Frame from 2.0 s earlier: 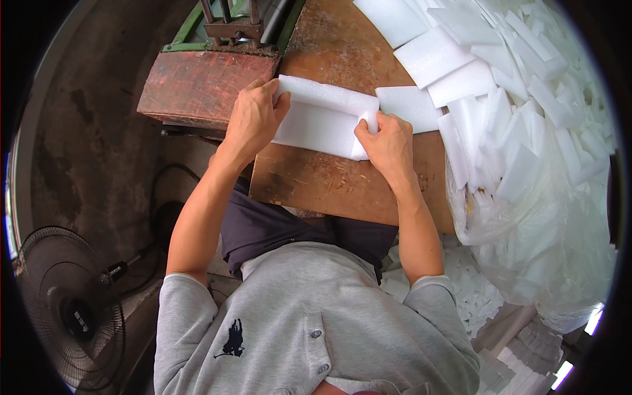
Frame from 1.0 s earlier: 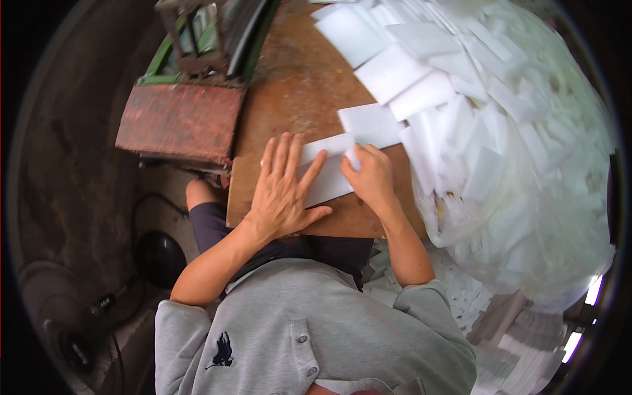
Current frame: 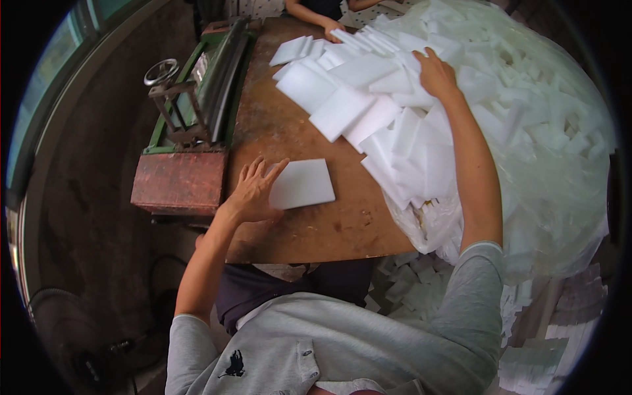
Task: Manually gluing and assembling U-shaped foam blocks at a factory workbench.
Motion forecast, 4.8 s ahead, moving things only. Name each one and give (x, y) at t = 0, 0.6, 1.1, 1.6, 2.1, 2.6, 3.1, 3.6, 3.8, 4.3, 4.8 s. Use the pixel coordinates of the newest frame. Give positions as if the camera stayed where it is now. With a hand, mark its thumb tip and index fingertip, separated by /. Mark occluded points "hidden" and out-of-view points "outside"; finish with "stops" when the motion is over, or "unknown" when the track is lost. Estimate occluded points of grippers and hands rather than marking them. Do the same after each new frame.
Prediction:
white U-shaped foam block: (425, 49) (269, 159) (185, 194) (141, 127) (177, 116) (269, 104) (269, 156) (270, 160) (271, 161) (270, 164) (278, 164)
flat white foam sheet: (301, 184) (263, 204) (270, 201) (266, 186) (273, 188) (273, 188) (273, 188) (273, 188) (273, 188) (272, 192) (284, 192)
left hand: (279, 211)/(283, 159) (224, 187)/(214, 167) (156, 219)/(150, 211) (122, 144)/(118, 146) (163, 115)/(162, 114) (151, 124)/(153, 119) (240, 163)/(231, 154) (240, 168)/(233, 161) (242, 168)/(235, 162) (242, 170)/(235, 162) (278, 194)/(274, 156)
right hand: (425, 68)/(413, 52) (323, 199)/(311, 197) (283, 225)/(267, 206) (277, 190)/(269, 172) (244, 116)/(253, 118) (293, 116)/(303, 121) (301, 165)/(314, 168) (299, 167)/(313, 169) (300, 168)/(314, 171) (300, 173)/(312, 174) (298, 173)/(307, 174)

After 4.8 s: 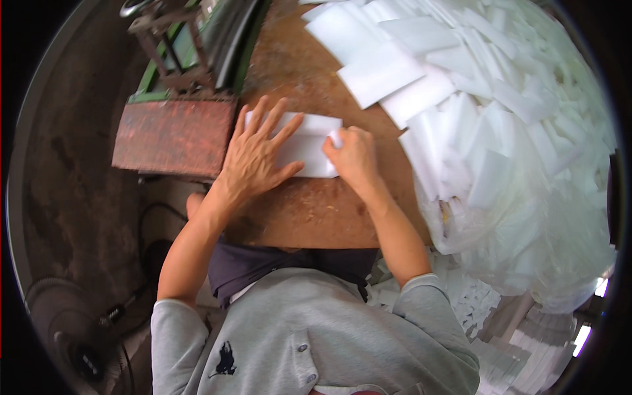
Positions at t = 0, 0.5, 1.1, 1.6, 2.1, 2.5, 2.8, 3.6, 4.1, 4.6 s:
white U-shaped foam block: (306, 123) (592, 209) hidden hidden hidden hidden hidden hidden hidden hidden
flat white foam sheet: (306, 156) (571, 243) hidden hidden hidden hidden hidden hidden hidden hidden
white U-shaped foam block: hidden (501, 98) (501, 98) (468, 88) (212, 138) (124, 76) (164, 45) (286, 45) (300, 105) (299, 109)
flat white foam sheet: (419, 35) (419, 35) (411, 35) (297, 156) (292, 151) (287, 144) (293, 146) stops
left hand: (302, 160)/(303, 113) (300, 58)/(302, 46) (378, 37)/(380, 39) (254, 176)/(245, 151) (174, 175)/(165, 168) (97, 111)/(94, 111) (139, 62)/(137, 65) (143, 46)/(151, 46) (259, 115)/(244, 104) (256, 121)/(246, 110)
right hand: (327, 137)/(336, 139) (541, 201)/(540, 186) (506, 93)/(515, 86) (499, 136)/(493, 102) (306, 179)/(296, 142) (303, 166)/(293, 138) (293, 92)/(295, 79) (313, 52)/(324, 58) (337, 124)/(350, 131) (331, 126)/(341, 129)

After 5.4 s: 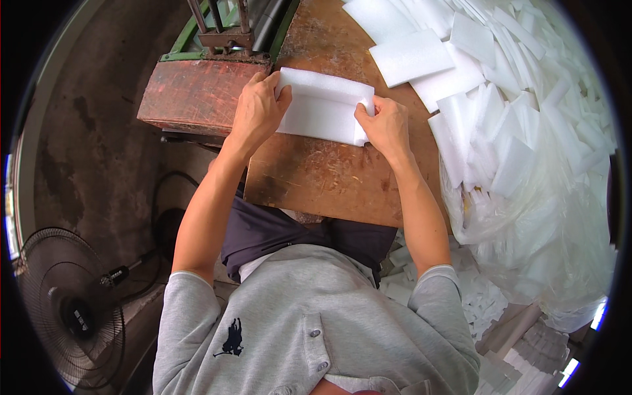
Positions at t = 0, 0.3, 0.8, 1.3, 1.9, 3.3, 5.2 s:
white U-shaped foam block: (327, 86) (324, 81) (353, 108) hidden hidden hidden hidden
flat white foam sheet: (319, 118) (315, 114) (365, 144) hidden hidden hidden hidden
white U-shaped foam block: hidden hidden hidden (574, 149) (559, 127) (162, 27) (329, 89)
flat white foam sheet: hidden hidden hidden (510, 138) (498, 119) (312, 124) (318, 129)
left hand: (285, 87)/(279, 80) (283, 83)/(276, 72) (365, 174)/(365, 118) (376, 70)/(373, 53) (494, 119)/(476, 105) (134, 50)/(130, 50) (287, 100)/(275, 91)
right hand: (358, 106)/(371, 115) (356, 98)/(367, 105) (376, 122)/(387, 126) (593, 260)/(600, 232) (568, 135)/(591, 140) (326, 122)/(327, 92) (364, 110)/(376, 117)

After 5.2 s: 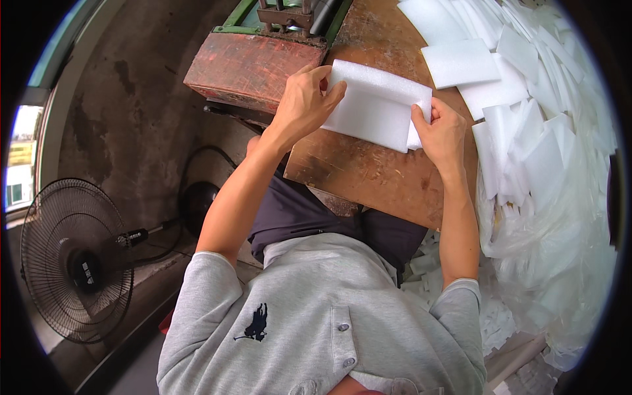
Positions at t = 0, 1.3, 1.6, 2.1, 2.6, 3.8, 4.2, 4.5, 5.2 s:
white U-shaped foam block: (381, 82) (379, 88) (394, 94) (409, 106) (531, 156) hidden hidden hidden hidden
flat white foam sheet: (367, 118) (370, 120) (393, 131) (405, 138) (491, 193) hidden hidden hidden hidden
white U-shaped foam block: hidden hidden hidden hidden hidden hidden (513, 88) (385, 116) (206, 16)
flat white foam sheet: hidden hidden hidden hidden hidden (385, 127) (392, 130) (392, 130) (368, 114)
left hand: (341, 85)/(329, 75) (340, 87)/(328, 85) (370, 114)/(361, 89) (394, 149)/(402, 99) (411, 62)/(412, 51) (351, 112)/(347, 86) (383, 137)/(370, 85) (332, 123)/(319, 87) (172, 30)/(165, 36)
right hand: (414, 107)/(425, 115) (408, 111)/(420, 119) (417, 115)/(428, 119) (422, 121)/(431, 125) (567, 236)/(570, 221) unknown

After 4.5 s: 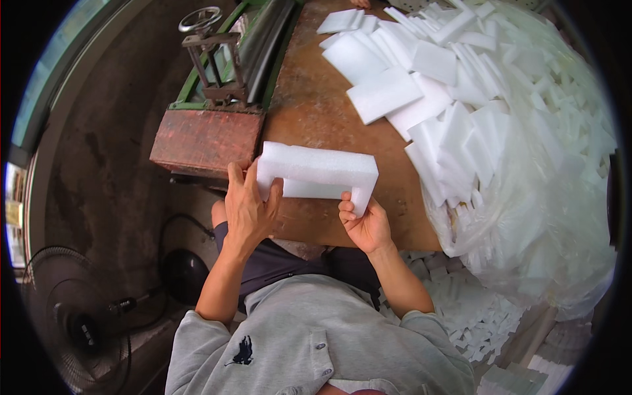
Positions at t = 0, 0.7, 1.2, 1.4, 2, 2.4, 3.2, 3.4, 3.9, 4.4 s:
white U-shaped foam block: (318, 164) (160, 94) (195, 69) (213, 72) (243, 68) (322, 72) (310, 139) (311, 139) (310, 142) (318, 141)
flat white foam sheet: (311, 192) (306, 166) (309, 170) (309, 170) (309, 170) (309, 170) (309, 170) (309, 170) (306, 172) (315, 173)
left hand: (274, 181)/(257, 153) (134, 109)/(128, 115) (176, 76)/(172, 80) (194, 73)/(188, 76) (214, 64)/(211, 69) (188, 76)/(190, 75) (275, 147)/(266, 141) (277, 147)/(268, 143) (274, 149)/(267, 147) (273, 128)/(264, 125)
right hand: (363, 190)/(352, 187) (322, 187)/(322, 164) (305, 106)/(308, 104) (289, 83)/(294, 87) (269, 71)/(284, 79) (350, 85)/(360, 93) (342, 150)/(356, 154) (342, 149)/(356, 153) (340, 153)/(355, 158) (345, 156)/(359, 158)

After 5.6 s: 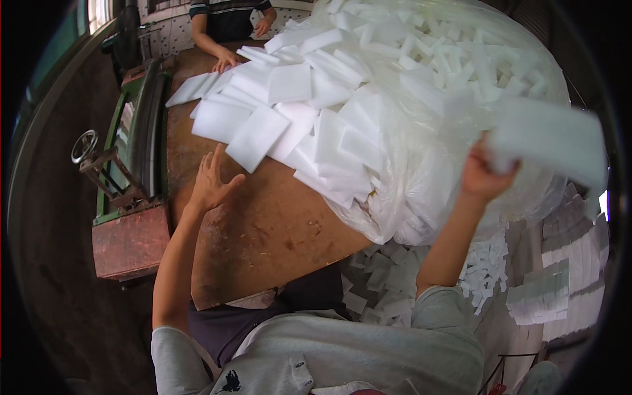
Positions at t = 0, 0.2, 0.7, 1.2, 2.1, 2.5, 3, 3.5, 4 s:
white U-shaped foam block: (430, 94) (430, 94) (322, 123) (203, 247) (101, 175) (121, 171) (163, 154) (219, 197) (221, 205)
flat white foam sheet: (257, 137) (256, 136) (231, 230) (223, 231) stops
left hand: (241, 177)/(216, 143) (261, 173)/(236, 131) (214, 258)/(214, 209) (188, 274)/(162, 252) (90, 192)/(83, 182) (107, 186)/(100, 177) (94, 168)/(101, 172) (190, 213)/(179, 208) (194, 218)/(184, 214)
right hand: (475, 136)/(472, 123) (454, 100)/(465, 78) (383, 129)/(364, 121) (227, 226)/(219, 239) (204, 202)/(201, 186) (160, 162)/(175, 163) (178, 155)/(189, 152) (256, 197)/(266, 196) (251, 207)/(265, 206)

